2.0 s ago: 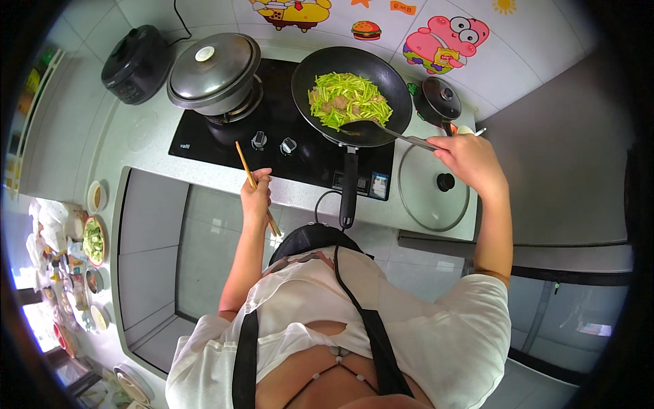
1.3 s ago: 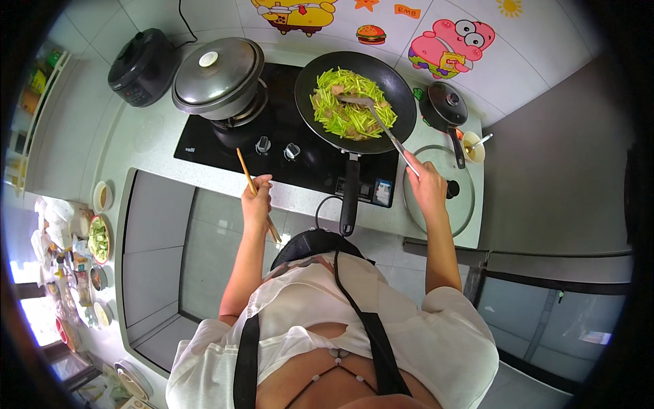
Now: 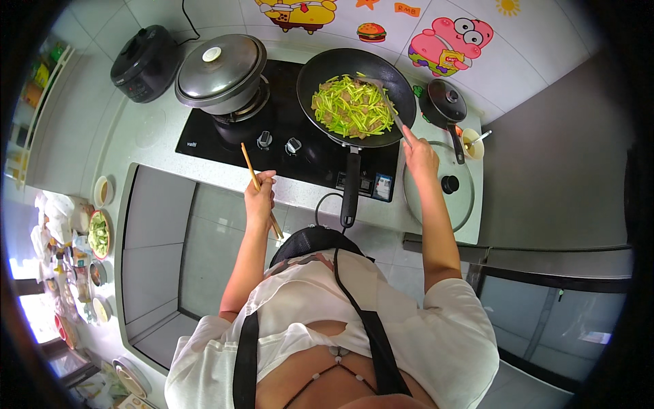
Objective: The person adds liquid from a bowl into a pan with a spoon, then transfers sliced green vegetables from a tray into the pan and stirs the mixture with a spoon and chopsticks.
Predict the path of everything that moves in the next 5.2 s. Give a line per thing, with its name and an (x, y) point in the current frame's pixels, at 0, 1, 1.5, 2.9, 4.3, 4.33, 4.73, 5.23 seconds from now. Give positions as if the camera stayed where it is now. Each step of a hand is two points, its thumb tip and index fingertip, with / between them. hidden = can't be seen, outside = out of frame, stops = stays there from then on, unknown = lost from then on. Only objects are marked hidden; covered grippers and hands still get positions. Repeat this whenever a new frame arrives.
metal spatula: (393, 112) (371, 153) (372, 149) hidden hidden hidden hidden hidden
pair of wooden chopsticks: (261, 191) (250, 202) (188, 225) (106, 286) (92, 300) stops
left hand: (270, 179)/(273, 175) (259, 191)/(262, 185) (192, 212)/(195, 206) (102, 276)/(102, 274) (87, 292)/(88, 288) stops
right hand: (406, 145)/(405, 128) (370, 189)/(378, 170) (377, 185)/(392, 174) (100, 215)/(108, 216) (85, 232)/(89, 234) (86, 232)/(90, 233) (89, 234)/(92, 237) (90, 239)/(93, 241)

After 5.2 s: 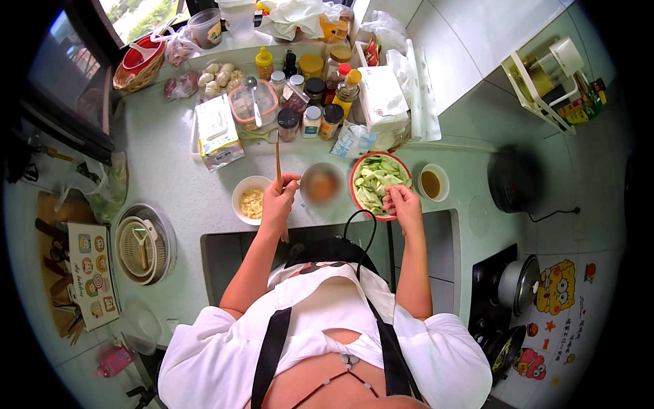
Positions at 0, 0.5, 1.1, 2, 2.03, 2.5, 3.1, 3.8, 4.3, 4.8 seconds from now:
pair of wooden chopsticks: (281, 190) (280, 193) (279, 197) (243, 209) (241, 213) (220, 218) (230, 121) (238, 116) (231, 92) (231, 94)
white-handled metal spoon: (254, 102) (254, 102) (254, 102) (254, 102) (254, 102) (256, 105) (300, 118) (301, 128) (250, 115) (257, 111)
clear container lid with orange rim: (252, 102) (252, 102) (252, 102) (252, 102) (252, 102) (252, 102) (251, 102) (255, 95) (249, 84) (252, 82)
right hand: (393, 189)/(386, 190) (393, 196)/(387, 197) (391, 202)/(385, 202) (277, 144)/(274, 138) (269, 141)/(267, 135) (254, 126)/(258, 118) (314, 113)/(315, 112) (323, 132)/(323, 128) (257, 119)/(254, 112) (257, 116)/(256, 111)

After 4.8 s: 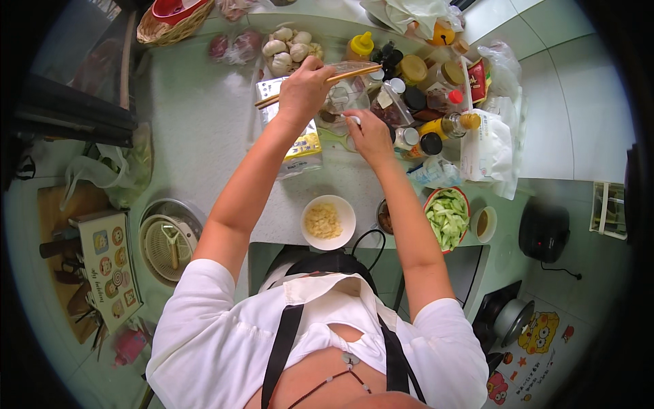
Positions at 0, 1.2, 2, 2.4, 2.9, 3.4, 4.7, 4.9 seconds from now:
pair of wooden chopsticks: (318, 84) (316, 90) (317, 91) (317, 91) (318, 90) (318, 90) (315, 105) (324, 139)
white-handled metal spoon: (349, 118) (348, 122) (360, 125) (345, 121) (341, 120) (344, 116) (405, 175) (445, 228)
clear container lid with orange rim: (345, 74) (345, 77) (346, 78) (347, 77) (347, 76) (347, 76) (339, 91) (339, 90)
left hand: (336, 81)/(335, 72) (336, 89)/(335, 79) (336, 91)/(334, 84) (336, 91)/(333, 83) (336, 89)/(334, 83) (337, 89)/(335, 83) (334, 106)/(330, 96) (343, 138)/(340, 131)
right hand: (347, 122)/(346, 114) (359, 118)/(355, 120) (370, 122)/(367, 121) (345, 126)/(344, 118) (340, 123)/(342, 122) (349, 109)/(344, 114) (428, 182)/(416, 176) (461, 236)/(450, 226)

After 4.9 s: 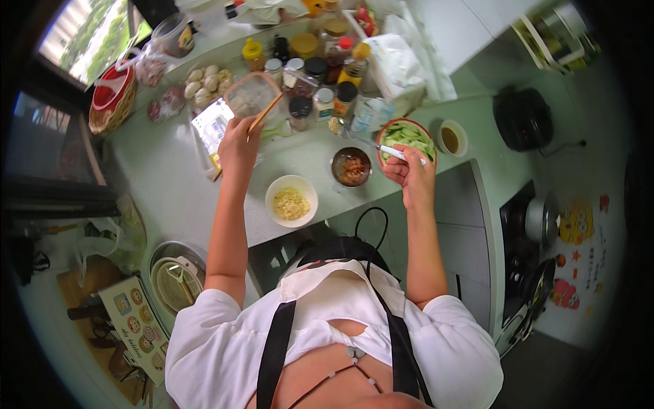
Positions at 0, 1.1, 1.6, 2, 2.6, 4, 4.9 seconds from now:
pair of wooden chopsticks: (246, 134) (498, 283) (523, 276) (528, 269) (484, 253) (228, 174) (420, 192)
white-handled metal spoon: (378, 146) (504, 337) (530, 328) (529, 320) (521, 287) (259, 94) hidden
left hand: (259, 125)/(256, 121) (501, 284)/(502, 283) (525, 278)/(526, 277) (530, 271)/(531, 269) (489, 254)/(489, 250) (238, 164)/(238, 161) (430, 198)/(429, 195)
right hand: (409, 149)/(396, 148) (504, 350)/(503, 344) (528, 339)/(528, 335) (529, 330)/(528, 327) (525, 299)/(523, 294) (269, 112)/(273, 96) (481, 231)/(471, 230)

